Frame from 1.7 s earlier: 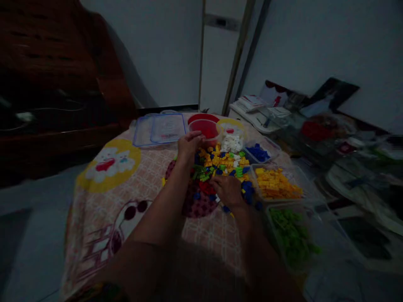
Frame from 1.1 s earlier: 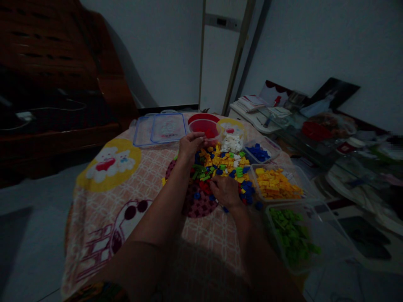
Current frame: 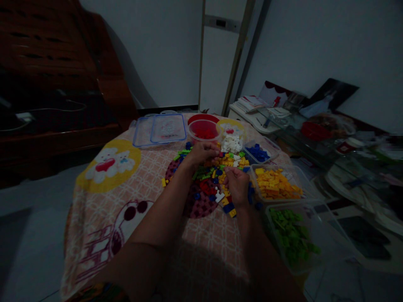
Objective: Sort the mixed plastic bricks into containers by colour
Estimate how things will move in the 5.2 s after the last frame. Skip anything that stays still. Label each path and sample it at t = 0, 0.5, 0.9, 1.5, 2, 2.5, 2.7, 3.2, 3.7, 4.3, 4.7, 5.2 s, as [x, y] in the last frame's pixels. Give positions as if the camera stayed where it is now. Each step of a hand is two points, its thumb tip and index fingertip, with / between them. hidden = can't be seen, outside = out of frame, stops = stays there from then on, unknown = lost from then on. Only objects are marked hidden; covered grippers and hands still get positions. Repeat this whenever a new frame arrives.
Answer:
red plastic brick: [220, 154] [203, 138] hidden hidden hidden hidden hidden hidden hidden hidden hidden hidden
red plastic brick: [203, 185] [203, 185] [204, 185] [215, 176] [225, 166] [217, 146] [203, 137] hidden hidden hidden hidden hidden
red plastic brick: hidden hidden hidden hidden hidden hidden hidden [208, 189] [208, 189] [223, 168] [219, 154] hidden
left hand: [221, 154]/[219, 153] [202, 138]/[199, 135] [205, 138]/[202, 134] [215, 146]/[214, 145] [222, 169]/[224, 165] [217, 148]/[215, 147] [206, 138]/[201, 136] [204, 136]/[200, 132] [205, 138]/[204, 135] [225, 170]/[228, 166] [221, 155]/[219, 154] [205, 137]/[199, 127]
right hand: [227, 167]/[223, 173] [224, 169]/[221, 174] [204, 185]/[206, 184] [216, 174]/[216, 175] [225, 169]/[224, 169] [227, 168]/[224, 169] [226, 169]/[224, 169] [217, 175]/[214, 178] [210, 187]/[211, 189] [224, 170]/[221, 170] [227, 170]/[223, 168] [215, 178]/[211, 178]

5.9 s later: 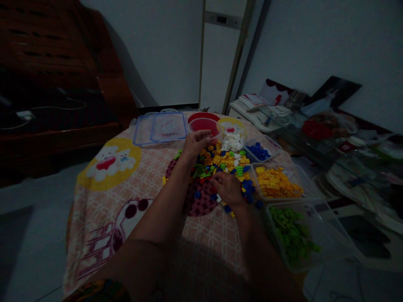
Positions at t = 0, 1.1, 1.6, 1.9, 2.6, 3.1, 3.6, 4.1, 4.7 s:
red plastic brick: [212, 181] [222, 153] hidden hidden hidden hidden hidden hidden hidden
red plastic brick: hidden hidden [214, 189] [212, 187] [223, 168] [224, 166] [204, 136] hidden hidden
left hand: [212, 139]/[211, 133] [220, 155]/[220, 154] [204, 135]/[200, 127] [204, 136]/[198, 122] [223, 160]/[224, 157] [224, 171]/[230, 165] [206, 137]/[204, 133] [203, 135]/[197, 123] [209, 137]/[207, 130]
right hand: [212, 180]/[211, 181] [223, 169]/[222, 169] [220, 175]/[215, 175] [212, 188]/[210, 187] [222, 172]/[223, 169] [224, 169]/[225, 168] [225, 167]/[226, 167] [221, 173]/[219, 175] [216, 185]/[216, 182]

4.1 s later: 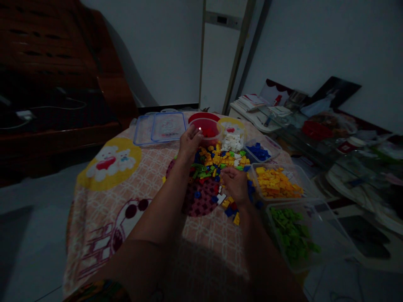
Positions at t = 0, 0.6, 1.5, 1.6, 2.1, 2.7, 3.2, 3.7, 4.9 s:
red plastic brick: hidden [216, 183] [225, 166] [226, 166] [225, 163] [226, 163] [228, 164] [219, 146] hidden
left hand: [203, 135]/[197, 123] [209, 137]/[207, 130] [224, 170]/[231, 163] [225, 170]/[232, 162] [225, 168]/[232, 162] [227, 166]/[231, 160] [228, 168]/[232, 162] [220, 148]/[219, 148] [211, 141]/[211, 138]
right hand: [221, 173]/[219, 175] [216, 185]/[216, 183] [225, 169]/[225, 163] [226, 169]/[225, 164] [227, 168]/[222, 163] [227, 167]/[227, 167] [229, 167]/[227, 170] [228, 166]/[227, 168] [214, 181]/[213, 177]

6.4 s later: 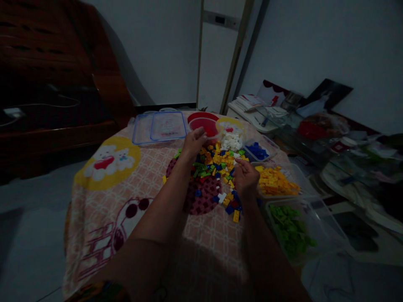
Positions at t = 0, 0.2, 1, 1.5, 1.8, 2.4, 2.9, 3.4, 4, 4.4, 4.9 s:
left hand: [208, 137]/[206, 127] [209, 136]/[207, 125] [208, 135]/[210, 128] [208, 135]/[208, 130] [210, 135]/[210, 130] [208, 135]/[208, 129] [209, 134]/[210, 129] [207, 134]/[208, 130] [211, 142]/[211, 141] [228, 162]/[229, 162] [227, 171]/[230, 169]

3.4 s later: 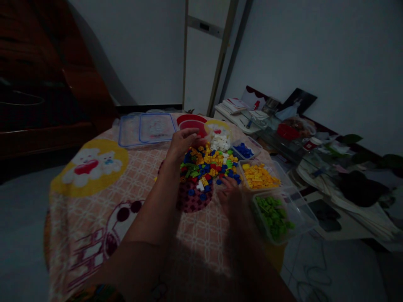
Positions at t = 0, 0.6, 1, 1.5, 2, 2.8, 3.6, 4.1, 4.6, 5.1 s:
left hand: [198, 136]/[198, 132] [202, 143]/[202, 143] [218, 162]/[219, 162] [217, 170]/[220, 168] [218, 160]/[220, 157] [225, 161]/[224, 160] [223, 193]/[223, 187] [223, 192]/[222, 185] [223, 191]/[222, 186] [218, 190]/[221, 180]
right hand: [219, 190]/[219, 180] [228, 169]/[225, 165] [231, 169]/[226, 166] [230, 170]/[225, 166] [230, 175]/[226, 170] [219, 202]/[215, 198] [229, 202]/[224, 191] [233, 201]/[226, 191] stops

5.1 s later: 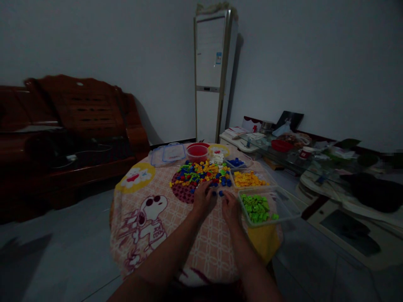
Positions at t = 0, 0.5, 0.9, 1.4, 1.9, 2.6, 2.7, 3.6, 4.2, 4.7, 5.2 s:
pile of mixed plastic bricks: [203, 174] [206, 177] [206, 178] [207, 178] [207, 177] [205, 180] [205, 180] [206, 181] [208, 181] hidden hidden
left hand: [211, 189]/[213, 181] [192, 168]/[192, 164] [191, 164]/[188, 162] [194, 163]/[190, 163] [192, 168]/[192, 167] [186, 172]/[186, 170] [179, 172]/[178, 171] [195, 166]/[196, 168] [199, 163]/[203, 162] unknown

